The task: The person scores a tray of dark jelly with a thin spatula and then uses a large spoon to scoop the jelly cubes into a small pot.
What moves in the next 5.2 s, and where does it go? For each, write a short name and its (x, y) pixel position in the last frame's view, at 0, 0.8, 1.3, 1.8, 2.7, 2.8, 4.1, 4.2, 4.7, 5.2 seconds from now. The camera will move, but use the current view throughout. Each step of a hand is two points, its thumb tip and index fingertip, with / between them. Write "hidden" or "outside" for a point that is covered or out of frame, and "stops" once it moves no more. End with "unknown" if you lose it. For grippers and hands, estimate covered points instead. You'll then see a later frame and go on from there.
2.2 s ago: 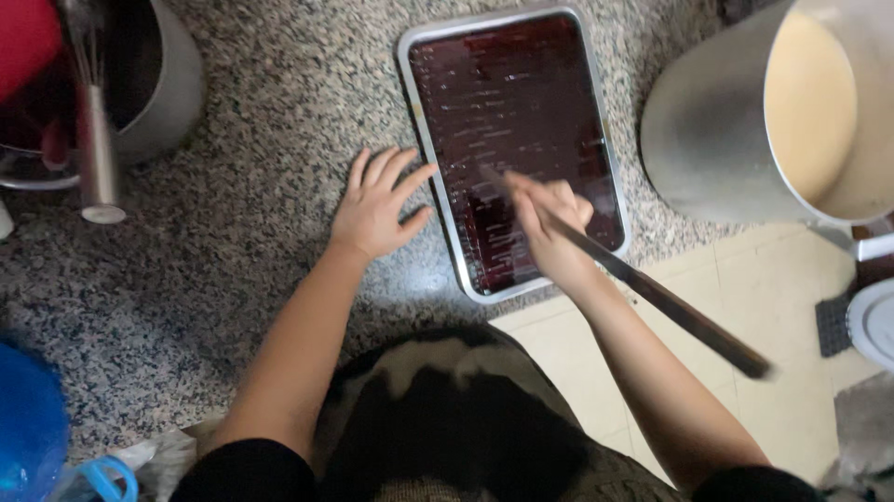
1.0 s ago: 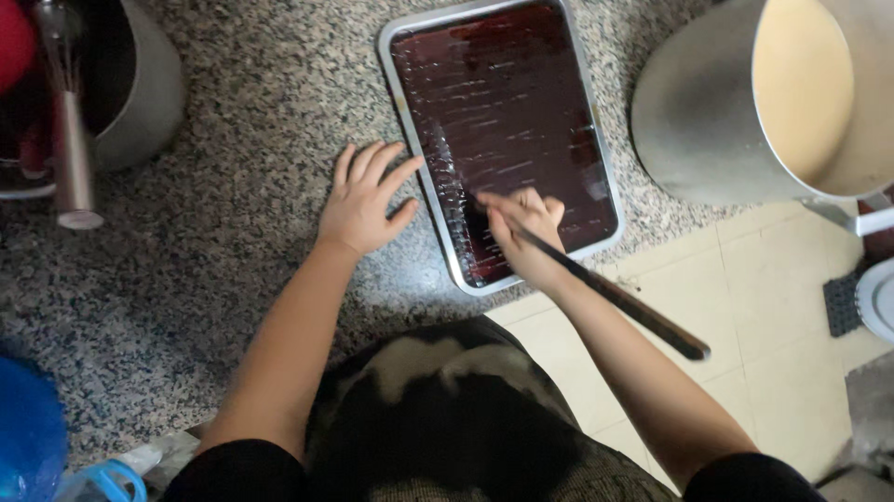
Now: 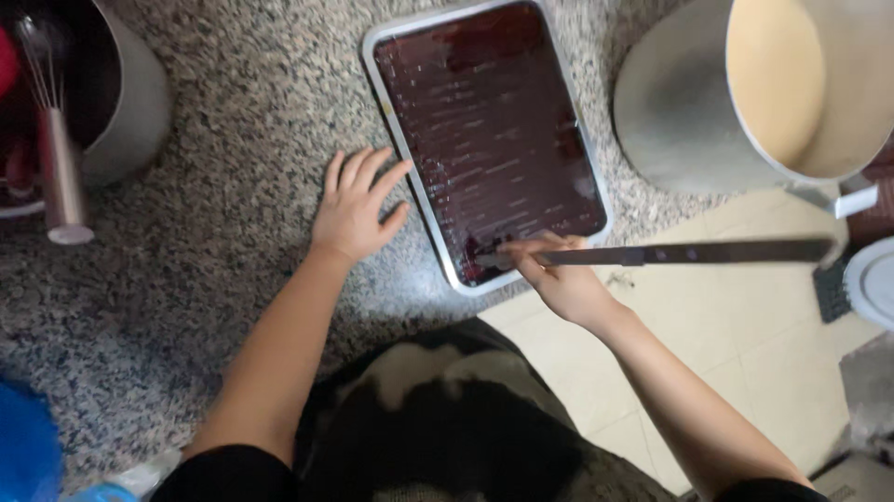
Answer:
long thin metal spatula with dark wooden handle: (654, 255) (517, 106) (580, 257) (632, 338) (524, 95) (528, 130) (589, 335) (588, 349) (581, 252) (533, 143)
right hand: (515, 255)/(507, 258) (430, 63)/(421, 52) (484, 204)/(473, 186) (525, 289)/(511, 276) (438, 56)/(430, 46) (446, 82)/(439, 70) (492, 263)/(484, 244) (489, 274)/(481, 258) (484, 174)/(480, 153) (449, 91)/(439, 77)

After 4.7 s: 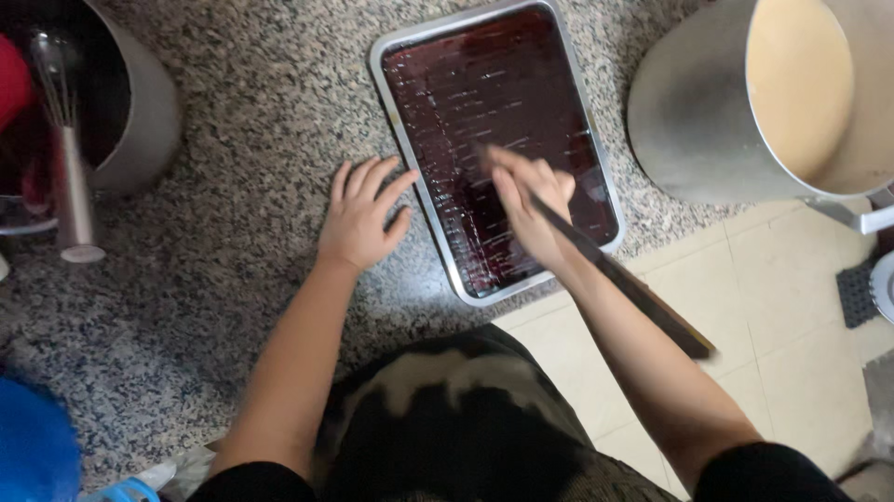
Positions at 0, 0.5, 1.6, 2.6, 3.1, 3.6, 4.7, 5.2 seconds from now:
long thin metal spatula with dark wooden handle: (598, 257) (550, 146) (668, 209) (579, 64) (676, 180) (663, 212) (646, 145) (704, 206)
right hand: (501, 177)/(497, 156) (466, 94)/(456, 79) (521, 188)/(522, 198) (479, 45)/(473, 43) (533, 142)/(529, 149) (532, 164)/(517, 161) (532, 100)/(518, 80) (560, 203)/(549, 205)

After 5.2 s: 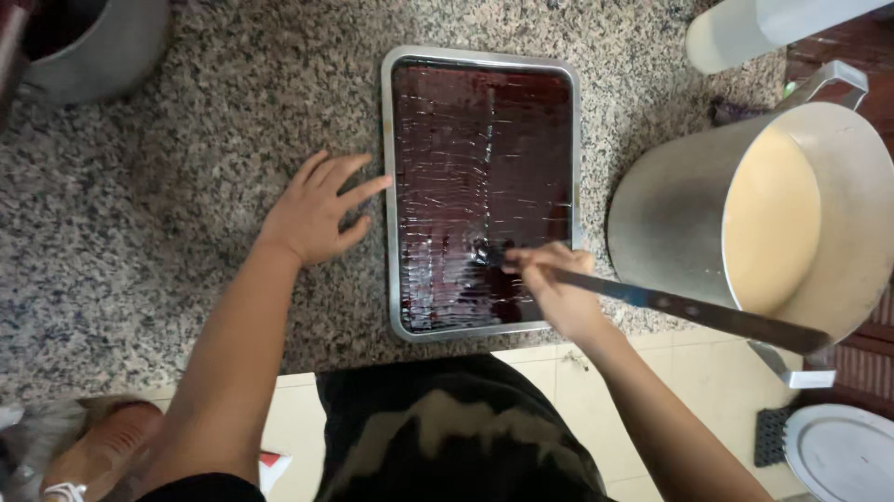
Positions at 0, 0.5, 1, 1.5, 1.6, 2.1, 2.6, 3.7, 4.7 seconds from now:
long thin metal spatula with dark wooden handle: (657, 300) (611, 212) (620, 176) (675, 310) (651, 254) (656, 329) (611, 196) (678, 316) (616, 185)
right hand: (526, 255)/(515, 253) (531, 133)/(524, 124) (546, 104)/(539, 90) (546, 230)/(528, 227) (555, 166)/(544, 151) (550, 244)/(533, 240) (556, 114)/(546, 102) (571, 226)/(556, 220) (565, 104)/(562, 84)

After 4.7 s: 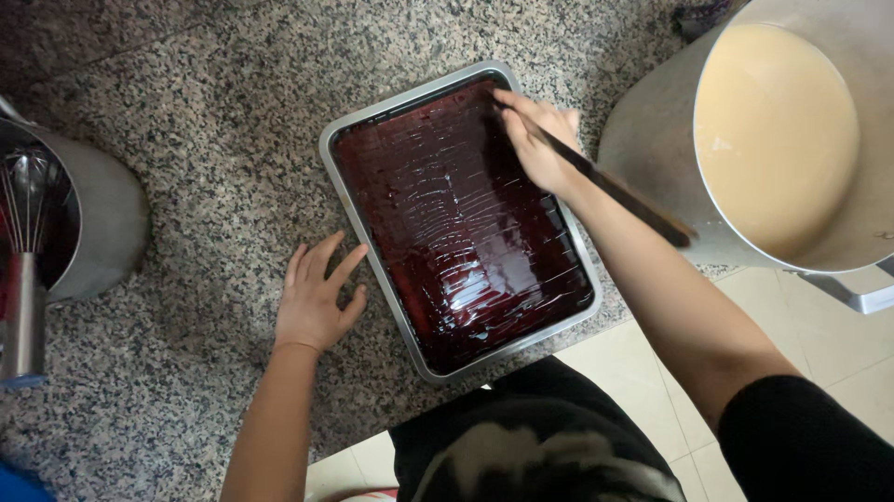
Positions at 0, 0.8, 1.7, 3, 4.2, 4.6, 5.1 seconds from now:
long thin metal spatula with dark wooden handle: (592, 173) (593, 165) (628, 261) (610, 421) (635, 459) (617, 407) (600, 390)
right hand: (510, 117)/(500, 99) (522, 110)/(513, 93) (526, 195)/(511, 178) (502, 346)/(487, 326) (523, 378)/(505, 359) (513, 334)/(500, 315) (510, 316)/(496, 299)

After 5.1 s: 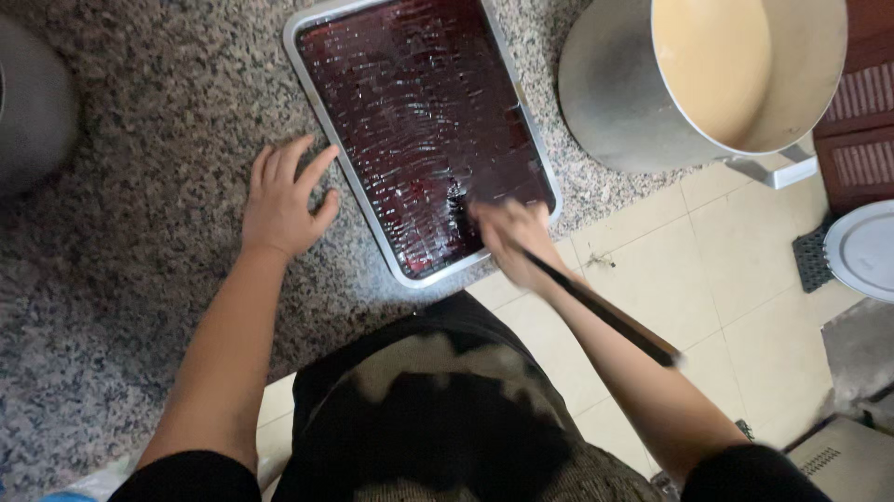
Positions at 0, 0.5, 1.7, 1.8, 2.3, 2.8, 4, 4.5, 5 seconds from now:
long thin metal spatula with dark wooden handle: (570, 286) (565, 266) (601, 295) (615, 282) (621, 279) (633, 282) (632, 277) (657, 271) (657, 270)
right hand: (483, 221)/(468, 206) (481, 208)/(470, 189) (507, 253)/(493, 240) (512, 249)/(496, 233) (520, 241)/(503, 226) (526, 236)/(508, 222) (530, 215)/(518, 194) (553, 233)/(534, 219) (553, 230)/(539, 215)

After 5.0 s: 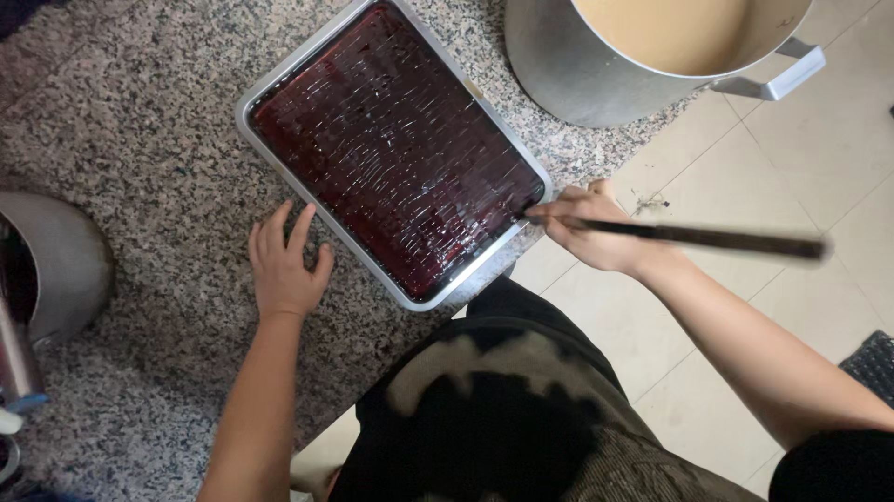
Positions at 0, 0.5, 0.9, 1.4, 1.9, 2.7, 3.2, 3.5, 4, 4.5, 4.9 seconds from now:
long thin metal spatula with dark wooden handle: (666, 234) (657, 222) (624, 201) (619, 200) (601, 154) (669, 208) (614, 176) (559, 140) (607, 166) (613, 261) (585, 246)
left hand: (324, 243)/(311, 206) (324, 241)/(310, 204) (327, 240)/(313, 201) (332, 241)/(319, 202) (336, 242)/(322, 204) (338, 238)/(326, 201) (338, 242)/(326, 205) (340, 246)/(328, 208) (339, 242)/(327, 203) (339, 246)/(325, 207) (365, 284)/(347, 270)
right hand: (546, 223)/(529, 210) (542, 208)/(528, 200) (523, 167)/(509, 154) (528, 159)/(512, 141) (509, 110)/(495, 96) (564, 178)/(546, 167) (519, 121)/(507, 103) (480, 94)/(467, 76) (508, 115)/(494, 98) (514, 183)/(503, 164) (471, 223)/(455, 212)

